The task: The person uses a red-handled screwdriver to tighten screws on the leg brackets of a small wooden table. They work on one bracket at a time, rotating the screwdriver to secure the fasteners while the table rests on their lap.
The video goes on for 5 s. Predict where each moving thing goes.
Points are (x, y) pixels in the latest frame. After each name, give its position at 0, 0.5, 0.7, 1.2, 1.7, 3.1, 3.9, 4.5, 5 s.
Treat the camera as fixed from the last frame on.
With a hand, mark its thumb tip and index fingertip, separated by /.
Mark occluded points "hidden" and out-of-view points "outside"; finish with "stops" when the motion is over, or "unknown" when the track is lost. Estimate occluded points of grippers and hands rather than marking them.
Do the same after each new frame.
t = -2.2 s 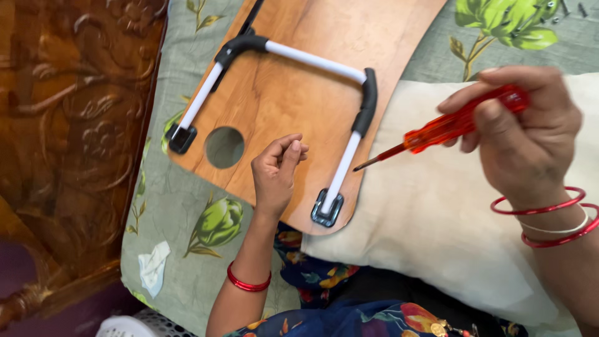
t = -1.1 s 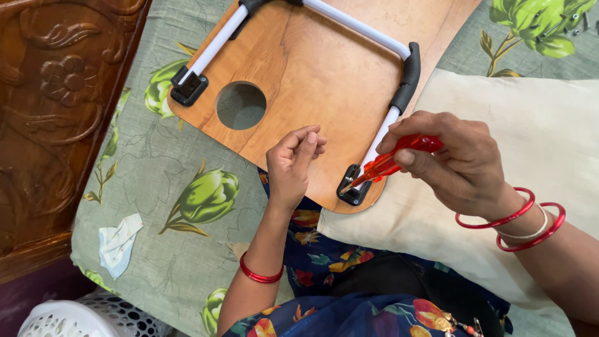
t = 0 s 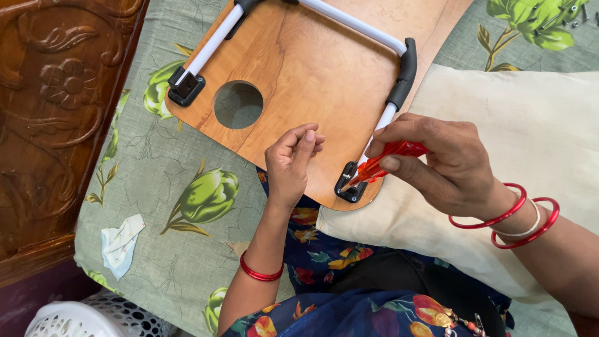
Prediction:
red-handled screwdriver: (376, 167) (372, 167) (375, 160) (369, 169) (378, 160) (385, 155) (358, 170) (365, 163) (371, 156)
left hand: (310, 133)/(317, 128) (311, 133)/(317, 127) (311, 133)/(317, 127) (312, 133)/(318, 128) (312, 133)/(318, 127) (362, 189)/(361, 169) (363, 189)/(352, 167) (361, 191)/(361, 172) (361, 188)/(365, 178)
right hand: (383, 161)/(378, 140) (375, 163)/(375, 142) (378, 146)/(379, 126) (368, 174)/(364, 161) (386, 131)/(380, 154) (356, 151)/(336, 139) (329, 168)/(320, 174) (332, 161)/(328, 156) (338, 146)/(333, 142)

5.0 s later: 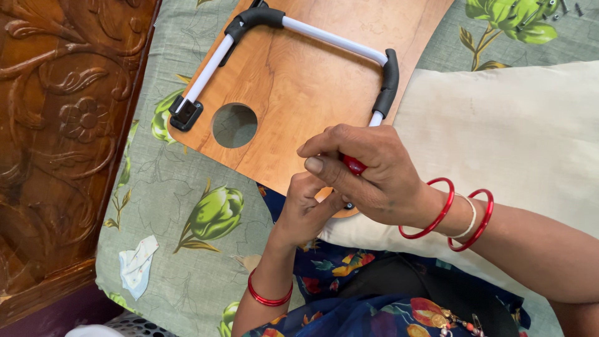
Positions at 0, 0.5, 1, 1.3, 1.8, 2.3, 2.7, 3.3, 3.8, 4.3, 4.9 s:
red-handled screwdriver: (352, 166) (352, 165) (351, 163) (352, 163) (353, 164) (337, 151) (334, 156) (340, 188) (342, 167) (356, 167) (337, 165)
left hand: (349, 196)/(353, 186) (349, 196)/(353, 189) (349, 194)/(353, 186) (349, 195)/(353, 187) (351, 196)/(354, 187) (330, 172)/(344, 174) (323, 165)/(341, 163) (344, 204)/(338, 194) (346, 199)/(347, 190) (348, 200)/(342, 158) (354, 194)/(347, 177)
right hand: (313, 161)/(309, 157) (314, 161)/(311, 155) (314, 159)/(310, 151) (314, 159)/(311, 151) (316, 159)/(310, 153) (316, 157)/(306, 128) (322, 146)/(310, 128) (333, 164)/(349, 188) (319, 159)/(314, 158) (320, 178)/(315, 188) (322, 179)/(359, 160)

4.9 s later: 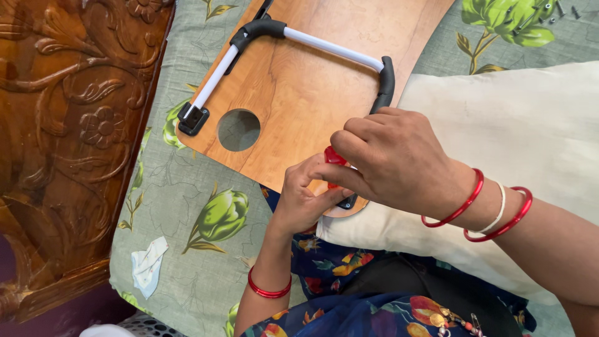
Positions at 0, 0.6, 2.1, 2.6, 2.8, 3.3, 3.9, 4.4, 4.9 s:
red-handled screwdriver: (334, 164) (333, 165) (321, 165) (335, 180) (337, 180) (342, 179) (342, 171) (335, 179) (346, 175)
left hand: (352, 192)/(346, 176) (339, 186)/(340, 173) (335, 188)/(331, 174) (349, 199)/(340, 178) (349, 198)/(344, 175) (349, 201)/(346, 181) (347, 197)/(348, 184) (348, 194)/(343, 181) (350, 197)/(348, 175)
right hand: (318, 176)/(353, 157) (333, 175)/(318, 149) (354, 209)/(352, 203) (324, 184)/(350, 166) (333, 184)/(338, 172) (328, 206)/(327, 168) (328, 195)/(321, 151) (335, 180)/(326, 163) (333, 193)/(327, 166)

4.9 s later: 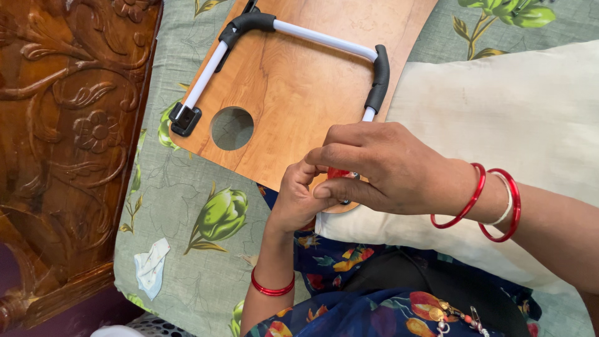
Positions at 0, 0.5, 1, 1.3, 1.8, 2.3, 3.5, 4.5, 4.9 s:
red-handled screwdriver: (338, 172) (337, 169) (347, 157) (341, 163) (338, 169) (337, 181) (347, 163) (343, 173) (352, 160)
left hand: (346, 194)/(342, 172) (343, 191)/(340, 172) (347, 179)/(342, 168) (345, 187)/(346, 175) (344, 194)/(347, 181) (352, 188)/(343, 167) (353, 186)/(347, 161) (342, 184)/(351, 154) (357, 187)/(349, 149)
right hand: (324, 193)/(316, 165) (327, 184)/(314, 153) (335, 164)/(326, 132) (331, 179)/(342, 146) (340, 182)/(335, 157) (331, 175)/(343, 159) (340, 182)/(347, 152) (359, 182)/(342, 167) (351, 175)/(367, 149)

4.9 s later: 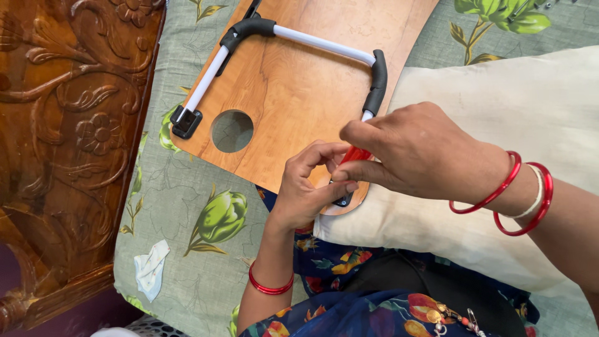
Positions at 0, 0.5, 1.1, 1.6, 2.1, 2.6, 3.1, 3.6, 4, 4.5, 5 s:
red-handled screwdriver: (353, 160) (351, 170) (355, 174) (359, 167) (374, 174) (365, 204) (363, 203) (408, 125) (410, 125) (404, 136) (412, 134)
small metal screw: hidden hidden hidden hidden (329, 195) (324, 199) (315, 205) hidden hidden hidden hidden
left hand: (358, 187)/(350, 148) (355, 194)/(355, 149) (354, 188)/(358, 145) (360, 187)/(355, 142) (305, 179)/(316, 182) (317, 200)/(324, 195) (312, 195)/(311, 189) (339, 199)/(336, 197) (338, 201)/(334, 201) (332, 208)/(320, 205) (329, 206)/(320, 205)
right hand: (351, 174)/(367, 149) (360, 196)/(353, 182) (369, 186)/(353, 170) (360, 181)/(359, 157) (390, 187)/(385, 162) (383, 216)/(388, 188) (383, 214)/(380, 202) (432, 136)/(427, 134) (427, 136)/(423, 133) (419, 147)/(419, 141) (429, 146)/(423, 138)

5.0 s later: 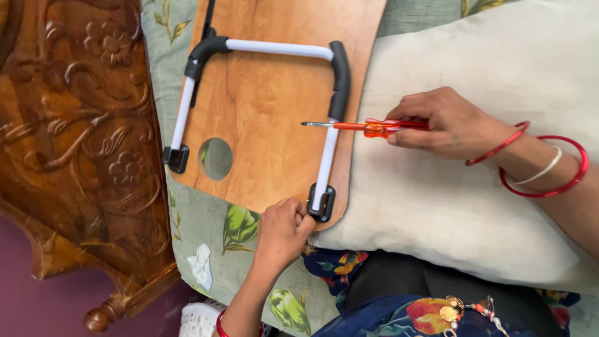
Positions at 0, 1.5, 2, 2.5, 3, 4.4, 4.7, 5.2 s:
red-handled screwdriver: (373, 127) (285, 205) (279, 223) (275, 229) (275, 228) (284, 220) (282, 230) (268, 247)
small metal screw: hidden (260, 232) (290, 226) (290, 226) (289, 226) (290, 221) (286, 224) (282, 229)
left hand: (307, 217)/(300, 216) (280, 222)/(312, 218) (282, 224)/(314, 218) (281, 223)/(314, 218) (281, 224)/(313, 217) (281, 227)/(309, 214) stops
right hand: (390, 140)/(389, 126) (297, 216)/(279, 189) (293, 235)/(270, 213) (290, 242)/(267, 220) (289, 241)/(268, 220) (310, 237)/(289, 224) (296, 260)/(269, 216) (278, 276)/(258, 244)

